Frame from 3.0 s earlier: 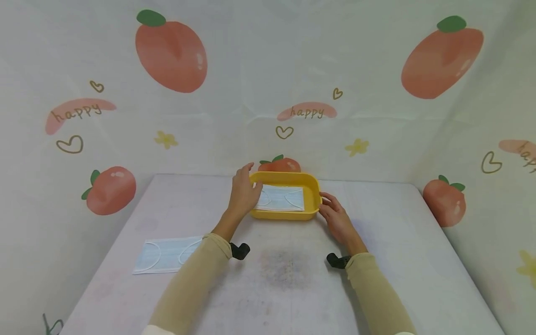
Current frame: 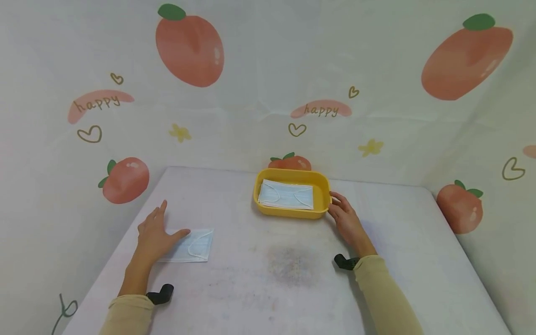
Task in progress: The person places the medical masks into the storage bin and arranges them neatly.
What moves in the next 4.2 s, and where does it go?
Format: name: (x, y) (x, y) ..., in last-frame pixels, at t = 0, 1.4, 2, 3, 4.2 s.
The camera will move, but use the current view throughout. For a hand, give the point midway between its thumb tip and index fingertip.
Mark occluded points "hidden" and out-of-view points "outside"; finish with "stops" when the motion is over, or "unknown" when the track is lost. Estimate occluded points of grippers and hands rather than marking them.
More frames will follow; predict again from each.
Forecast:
light blue medical mask: (180, 246) (180, 246) (181, 245) (188, 231) (223, 200)
left hand: (171, 217) (160, 228) (160, 230) (167, 224) (203, 194)

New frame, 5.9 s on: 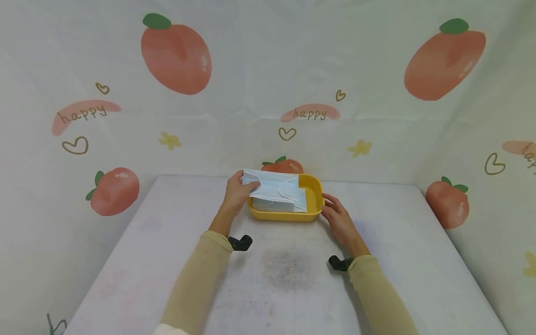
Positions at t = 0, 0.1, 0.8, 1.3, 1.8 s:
light blue medical mask: (271, 185) (272, 187) (280, 193) (282, 195) (282, 198)
left hand: (252, 177) (254, 178) (262, 182) (265, 182) (264, 178)

